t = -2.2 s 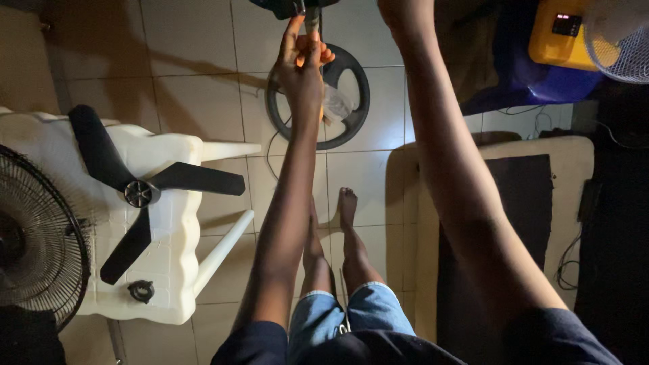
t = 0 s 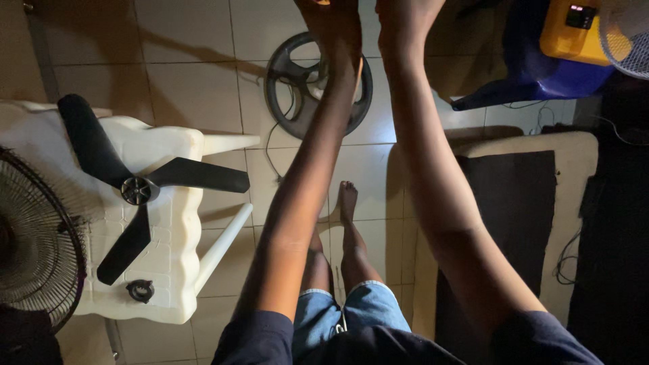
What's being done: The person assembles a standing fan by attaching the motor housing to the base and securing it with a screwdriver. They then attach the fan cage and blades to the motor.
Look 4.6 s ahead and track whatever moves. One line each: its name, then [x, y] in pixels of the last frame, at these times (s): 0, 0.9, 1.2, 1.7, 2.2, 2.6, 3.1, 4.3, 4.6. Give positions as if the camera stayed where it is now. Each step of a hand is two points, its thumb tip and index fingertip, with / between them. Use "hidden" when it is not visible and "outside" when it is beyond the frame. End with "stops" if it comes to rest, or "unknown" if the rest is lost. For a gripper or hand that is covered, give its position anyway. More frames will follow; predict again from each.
yellow screwdriver: hidden hidden hidden hidden hidden hidden [388, 3] [448, 82] [457, 188]
left hand: outside outside outside outside outside outside outside/[311, 0] unknown
right hand: outside outside outside outside outside outside/[395, 7] [390, 17]/outside [462, 94]/[455, 83] [465, 192]/[458, 187]

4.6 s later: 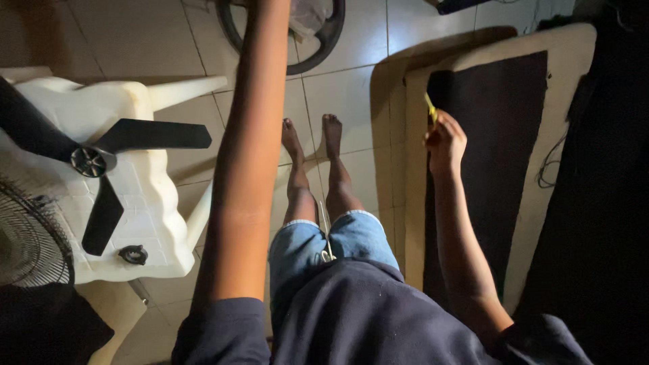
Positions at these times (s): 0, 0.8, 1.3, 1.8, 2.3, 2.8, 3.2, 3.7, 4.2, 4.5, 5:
yellow screwdriver: [432, 112] [419, 137] hidden hidden hidden hidden hidden hidden [339, 37] [446, 99] outside
black fan stand with motor: hidden outside [371, 26] [368, 26] [374, 53] [384, 49] [384, 47] outside outside stops
small screw: hidden hidden hidden hidden hidden hidden outside [259, 22] [305, 93] [408, 152] [554, 90]
right hand: [441, 116]/[434, 110] [425, 142]/[422, 134] outside outside [467, 20]/[456, 22] [465, 30]/[450, 32] [471, 28]/[453, 31] outside [345, 68]/[335, 63] [423, 164]/[410, 146] [589, 118]/[551, 89]

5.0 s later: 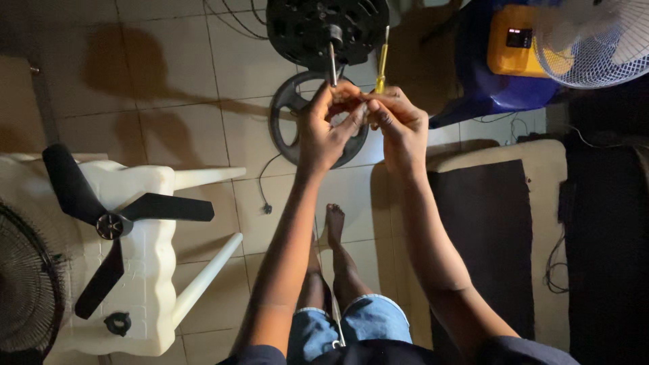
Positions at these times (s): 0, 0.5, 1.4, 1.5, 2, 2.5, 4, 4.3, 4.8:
yellow screwdriver: [381, 69] [404, 42] [385, 64] [383, 67] [373, 78] [388, 46] [376, 28] [371, 24] [370, 21]
black fan stand with motor: [331, 77] [331, 77] [356, 77] [356, 76] [358, 78] [357, 82] [356, 75] [359, 73] [363, 73]
left hand: [363, 106]/[358, 99] [320, 76]/[315, 67] [356, 6]/[343, 11] [355, 10]/[344, 8] [361, 8]/outside [366, 8]/outside [356, 8]/outside stops
right hand: [373, 105]/[365, 99] [387, 79]/[386, 65] [435, 15]/[429, 18] [434, 10]/[427, 11] [381, 100]/[384, 86] [389, 57]/[394, 42] [381, 47]/[389, 35] [372, 33]/[383, 38] [372, 37]/[384, 6]

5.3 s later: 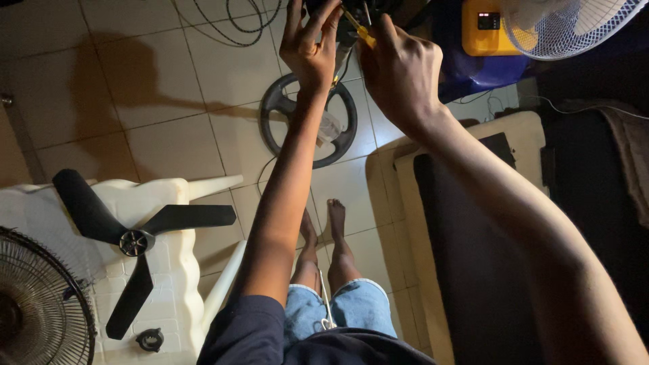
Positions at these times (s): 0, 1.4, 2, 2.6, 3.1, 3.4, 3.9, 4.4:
right hand: [366, 40]/[375, 31] [364, 33]/[375, 27] [372, 29]/[381, 22] [373, 30]/[382, 19] [364, 35]/[378, 26] [357, 44]/[374, 29] [360, 35]/[371, 18] [361, 41]/[375, 24]

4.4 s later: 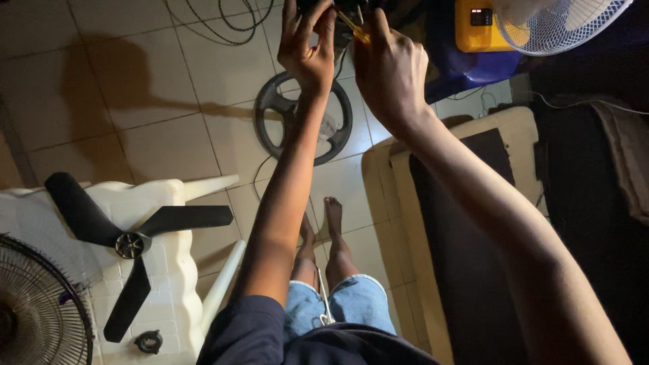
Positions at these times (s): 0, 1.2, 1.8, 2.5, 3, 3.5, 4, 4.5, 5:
right hand: [358, 40]/[373, 22] [359, 36]/[365, 15] [360, 31]/[362, 10] [362, 41]/[366, 17] [363, 44]/[361, 8] [357, 40]/[361, 19] [355, 47]/[360, 13] [355, 47]/[364, 12] [356, 46]/[352, 16]

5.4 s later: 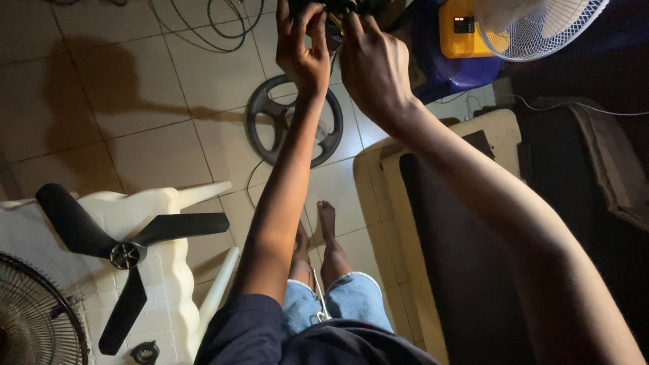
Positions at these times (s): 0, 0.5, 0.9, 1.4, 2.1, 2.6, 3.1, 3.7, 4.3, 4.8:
yellow screwdriver: [338, 25] [337, 42] [355, 58] [374, 86] [359, 88] [368, 93] [364, 92] [362, 98] stops
black fan stand with motor: [332, 63] [334, 73] [371, 135] stops
left hand: [319, 14]/[317, 6] [318, 18]/[318, 12] [317, 20]/[301, 4] [349, 59]/[346, 52] [356, 63]/[364, 68] [353, 65]/[359, 70] [355, 65]/[359, 63] [359, 67]/[362, 72] [354, 73]/[356, 77] [355, 74]/[355, 79]
right hand: [347, 44]/[351, 19] [339, 56]/[350, 34] [357, 66]/[361, 62] [390, 85]/[375, 81] [375, 104]/[359, 105] [395, 108]/[372, 115] [383, 117]/[370, 116] [379, 120]/[367, 119] [375, 126]/[372, 121] [370, 131]/[372, 121]

